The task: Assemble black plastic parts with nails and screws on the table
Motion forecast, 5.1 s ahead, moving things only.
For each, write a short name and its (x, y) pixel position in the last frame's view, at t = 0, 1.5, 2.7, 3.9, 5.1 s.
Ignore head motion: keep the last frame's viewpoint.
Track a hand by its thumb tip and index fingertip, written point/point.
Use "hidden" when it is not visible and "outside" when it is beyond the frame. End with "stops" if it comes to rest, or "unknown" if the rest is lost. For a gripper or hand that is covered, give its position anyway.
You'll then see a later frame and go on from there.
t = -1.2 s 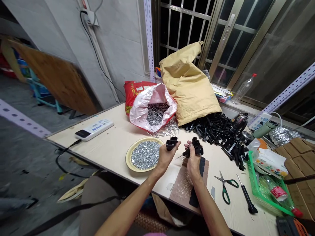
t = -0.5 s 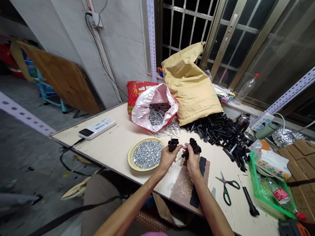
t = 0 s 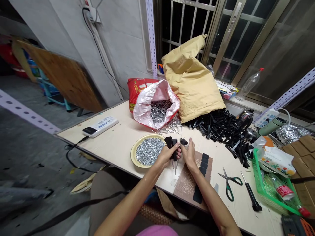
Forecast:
black plastic part with nail: (184, 142) (180, 151) (169, 153) (177, 162) (180, 162)
left hand: (183, 143)/(180, 148) (156, 151)/(157, 154) (160, 147)/(160, 149) (171, 157)/(171, 159) (173, 157)/(170, 166)
right hand: (184, 145)/(187, 136) (183, 152)/(177, 147) (168, 154)/(161, 149) (174, 159)/(176, 162) (179, 161)/(179, 166)

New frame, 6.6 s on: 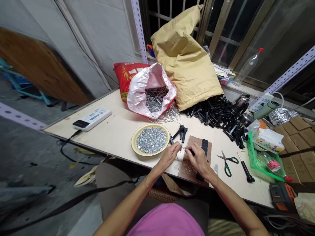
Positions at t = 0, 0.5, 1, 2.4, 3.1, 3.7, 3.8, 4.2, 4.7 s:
black plastic part with nail: (190, 151) (210, 153) (217, 173) hidden hidden hidden hidden hidden hidden
left hand: (181, 145)/(180, 152) (189, 154)/(192, 151) (191, 163)/(195, 153) (174, 158)/(177, 156) (156, 142)/(159, 144) (157, 134)/(157, 135) (156, 134)/(156, 135) (157, 134)/(158, 135) (167, 138)/(167, 138)
right hand: (186, 149)/(183, 151) (207, 151)/(205, 152) (205, 167)/(203, 170) (188, 180)/(186, 184) (174, 154)/(174, 157) (164, 140)/(158, 138) (163, 141)/(157, 138) (165, 139)/(160, 137) (171, 142)/(172, 143)

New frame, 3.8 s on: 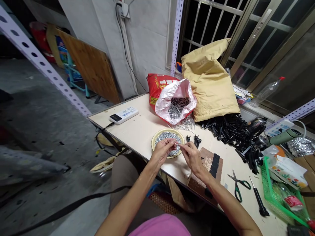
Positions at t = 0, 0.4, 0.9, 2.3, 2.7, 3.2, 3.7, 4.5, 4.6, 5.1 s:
black plastic part with nail: (184, 147) (185, 147) (190, 152) (207, 167) (229, 170) (229, 172) (228, 172) (200, 217) hidden hidden
left hand: (178, 141)/(175, 141) (179, 141)/(177, 142) (186, 147)/(183, 146) (202, 157)/(199, 156) (205, 172)/(205, 166) (201, 172)/(204, 165) (200, 172)/(204, 165) (198, 170)/(203, 165) (196, 169)/(200, 165) (169, 145)/(171, 146)
right hand: (181, 148)/(175, 144) (183, 147)/(178, 144) (187, 151)/(186, 152) (204, 161)/(201, 162) (220, 162)/(218, 162) (219, 172)/(214, 175) (218, 169)/(213, 173) (195, 200)/(194, 204) (195, 198)/(191, 203) (193, 158)/(187, 158)

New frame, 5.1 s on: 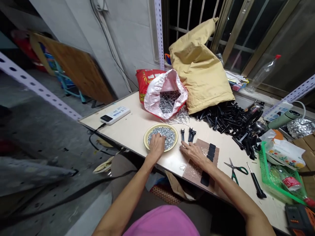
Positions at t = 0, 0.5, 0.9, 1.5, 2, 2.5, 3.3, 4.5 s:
black plastic part with nail: (183, 135) (185, 139) (175, 139) (180, 142) (183, 145) (185, 145) (186, 147) (188, 149)
left hand: (162, 139)/(165, 140) (164, 138)/(165, 140) (166, 132)/(165, 133) (169, 134)/(168, 136) (176, 138)/(175, 139) (178, 138)/(177, 139) (180, 141)/(179, 142) (182, 142)/(182, 143)
right hand: (187, 149)/(182, 150) (185, 138)/(181, 137) (172, 140)/(166, 136) (175, 140)/(172, 139) (178, 142)/(179, 144) (180, 143)/(181, 146) (183, 145)/(183, 149) (185, 147)/(184, 149)

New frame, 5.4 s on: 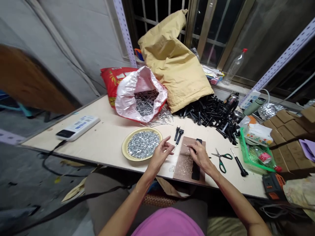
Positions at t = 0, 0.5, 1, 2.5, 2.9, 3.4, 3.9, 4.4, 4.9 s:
black plastic part with nail: (193, 150) (212, 148) (212, 159) hidden hidden hidden hidden hidden hidden
black plastic part with nail: (179, 136) (179, 136) (179, 136) (179, 136) (179, 136) (171, 134) (164, 137) (161, 140) (169, 143)
left hand: (174, 145)/(173, 139) (187, 160)/(190, 153) (183, 161)/(188, 151) (173, 155)/(176, 148) (146, 142)/(150, 144) (149, 142)/(151, 143) (149, 142)/(152, 143) (150, 134)/(150, 136) (158, 137)/(157, 137)
right hand: (190, 147)/(186, 147) (202, 149)/(200, 151) (201, 156)/(197, 159) (183, 183)/(179, 184) (176, 144)/(175, 148) (169, 131)/(164, 131) (160, 137)/(154, 135) (158, 141)/(150, 137) (165, 142)/(160, 141)

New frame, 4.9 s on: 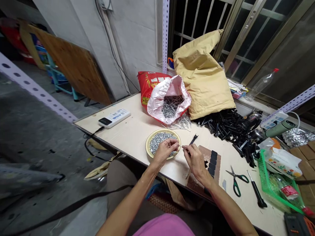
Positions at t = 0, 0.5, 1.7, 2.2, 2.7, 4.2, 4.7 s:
black plastic part with nail: (188, 151) (190, 153) (196, 160) (193, 158) (192, 159) (200, 165) (208, 169)
left hand: (181, 144)/(178, 144) (185, 148)/(184, 149) (188, 153)/(185, 157) (187, 152)/(183, 158) (187, 151)/(183, 159) (191, 154)/(190, 162) (192, 155)/(195, 159)
right hand: (184, 149)/(179, 147) (187, 152)/(187, 154) (190, 157)/(189, 160) (190, 157)/(189, 159) (190, 158)/(188, 161) (195, 161)/(193, 163) (204, 164)/(201, 167)

